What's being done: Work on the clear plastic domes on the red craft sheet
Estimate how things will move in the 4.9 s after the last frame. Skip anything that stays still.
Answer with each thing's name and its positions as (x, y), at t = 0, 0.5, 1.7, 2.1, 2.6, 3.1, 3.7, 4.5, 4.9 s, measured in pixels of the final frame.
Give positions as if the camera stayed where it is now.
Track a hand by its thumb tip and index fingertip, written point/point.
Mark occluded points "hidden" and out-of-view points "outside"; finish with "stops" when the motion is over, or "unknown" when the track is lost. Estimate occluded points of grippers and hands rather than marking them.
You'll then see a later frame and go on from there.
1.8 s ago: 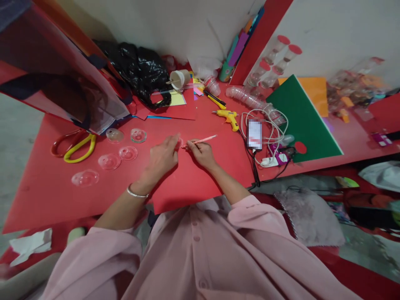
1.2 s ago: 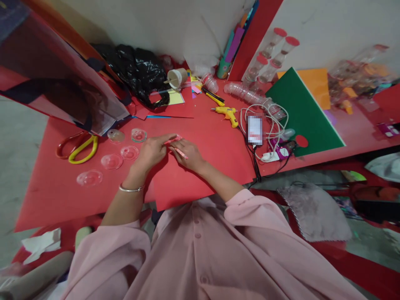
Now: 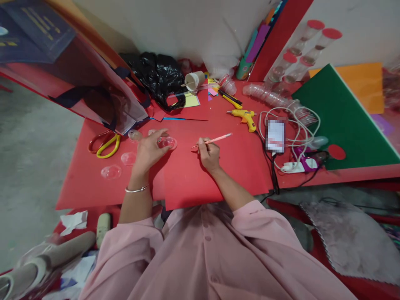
pink pencil: (212, 140) (212, 140) (211, 139) (212, 139) (214, 138) (214, 137) (220, 110) (187, 110) (186, 110)
clear plastic dome: (167, 142) (171, 144) (173, 143) (174, 144) (174, 137) (174, 140) stops
left hand: (168, 145)/(168, 130) (173, 146)/(173, 133) (174, 145)/(174, 138) (174, 147)/(168, 139) (175, 145)/(178, 142) (178, 149)/(175, 152) (180, 151)/(177, 154) (178, 145)/(178, 141) (174, 145)/(178, 141)
right hand: (200, 139)/(196, 147) (199, 138)/(195, 147) (199, 138)/(195, 147) (200, 137)/(197, 150) (201, 136)/(199, 151) (201, 136)/(198, 148) (200, 112)/(197, 120) (175, 105)/(173, 117) (174, 106)/(173, 119)

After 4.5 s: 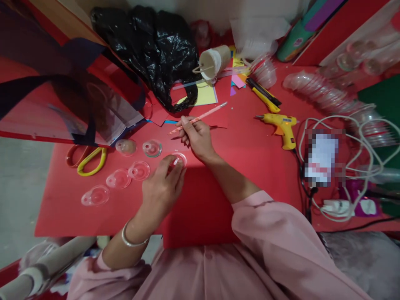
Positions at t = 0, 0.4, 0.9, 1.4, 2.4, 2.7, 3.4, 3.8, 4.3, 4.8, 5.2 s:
pink pencil: (198, 118) (197, 119) (177, 127) (149, 143) (163, 129) (186, 131) (207, 160) (196, 178) (180, 184) (223, 176) (224, 175)
clear plastic dome: (177, 162) (178, 161) (176, 161) (174, 162) (175, 162) (176, 163) (175, 166) (175, 168) stops
left hand: (181, 170)/(182, 162) (176, 169)/(182, 161) (186, 179)/(184, 165) (185, 181)/(184, 179) (185, 181)/(182, 182) (185, 181)/(183, 180) (181, 181)/(180, 177) (169, 179)/(174, 172) (163, 181)/(169, 177) (171, 175)/(172, 177) (180, 174)/(182, 163)
right hand: (181, 114)/(177, 126) (179, 115)/(177, 129) (158, 138)/(168, 145) (139, 161)/(156, 165) (152, 142)/(165, 149) (170, 138)/(180, 149) (191, 161)/(189, 168) (179, 180)/(176, 177) (168, 183)/(166, 177) (206, 172)/(200, 168) (206, 171)/(199, 167)

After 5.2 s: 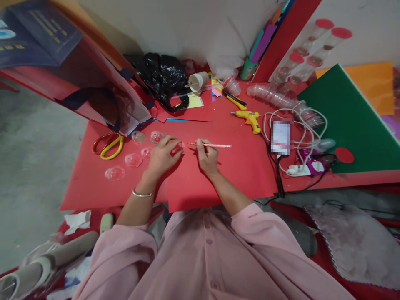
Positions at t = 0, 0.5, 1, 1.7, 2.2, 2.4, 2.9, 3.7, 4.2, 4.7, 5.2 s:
pink pencil: (211, 145) (208, 145) (203, 148) (199, 149) (198, 151) (197, 151) (199, 151) (237, 173) (227, 174) (254, 175) (263, 168)
clear plastic dome: (177, 148) (177, 148) (182, 150) (184, 150) (183, 151) (182, 151) (181, 149) (180, 156) (213, 160) (234, 155) (240, 156)
left hand: (180, 149)/(181, 143) (181, 149)/(179, 139) (185, 152)/(182, 140) (186, 153)/(185, 147) (186, 152)/(184, 144) (185, 151)/(183, 142) (186, 151)/(182, 140) (186, 160)/(181, 151) (219, 165)/(217, 154) (238, 159)/(239, 150) (241, 160)/(240, 148)
right hand: (198, 141)/(194, 144) (197, 142)/(191, 144) (193, 144)/(188, 142) (190, 144)/(189, 141) (190, 144)/(189, 141) (190, 144)/(189, 139) (191, 144)/(187, 140) (234, 170)/(230, 167) (225, 172)/(222, 166) (250, 170)/(248, 168) (257, 162)/(258, 166)

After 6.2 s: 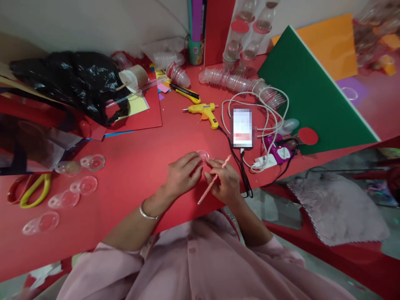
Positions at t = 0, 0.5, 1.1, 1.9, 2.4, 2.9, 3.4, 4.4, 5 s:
left hand: (199, 166)/(203, 161) (201, 168)/(207, 158) (201, 170)/(208, 156) (200, 170)/(208, 154) (204, 170)/(207, 154) (203, 171)/(208, 154) (203, 172)/(209, 155) (201, 171)/(206, 157) (199, 171)/(206, 157)
right hand: (206, 175)/(208, 175) (208, 169)/(208, 168) (211, 170)/(207, 165) (213, 170)/(208, 159) (214, 170)/(209, 162) (214, 170)/(208, 161) (214, 169)/(209, 164) (213, 168)/(208, 160) (209, 167)/(208, 166)

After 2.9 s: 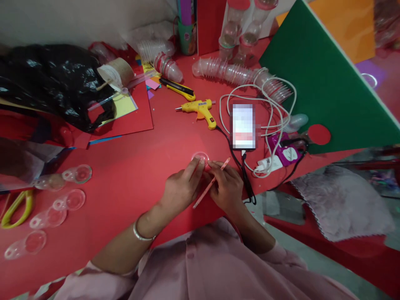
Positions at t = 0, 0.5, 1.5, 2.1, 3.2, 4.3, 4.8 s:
left hand: (201, 178)/(204, 160) (200, 179)/(206, 161) (198, 177)/(203, 162) (196, 178)/(203, 161) (195, 178)/(204, 161) (196, 178)/(203, 160) (176, 165)/(176, 152)
right hand: (213, 177)/(205, 167) (212, 176)/(206, 171) (211, 175)/(205, 166) (207, 174)/(205, 172) (206, 173)/(204, 169) (208, 176)/(206, 172) (196, 183)/(195, 179)

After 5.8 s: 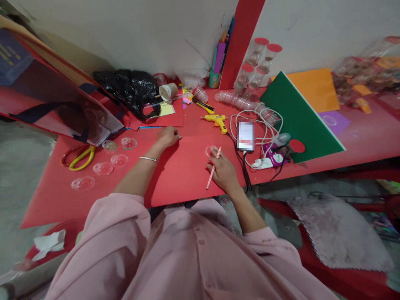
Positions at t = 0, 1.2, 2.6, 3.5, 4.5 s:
pink pencil: (214, 167) (210, 162) (226, 183) stops
clear plastic dome: (212, 152) (208, 147) stops
left hand: (180, 137)/(178, 139) (209, 143)/(207, 143) (208, 149)/(208, 142) stops
right hand: (207, 165)/(206, 162) (204, 159)/(202, 158) (216, 194)/(220, 184) (214, 187)/(215, 182) (218, 180)/(215, 177)

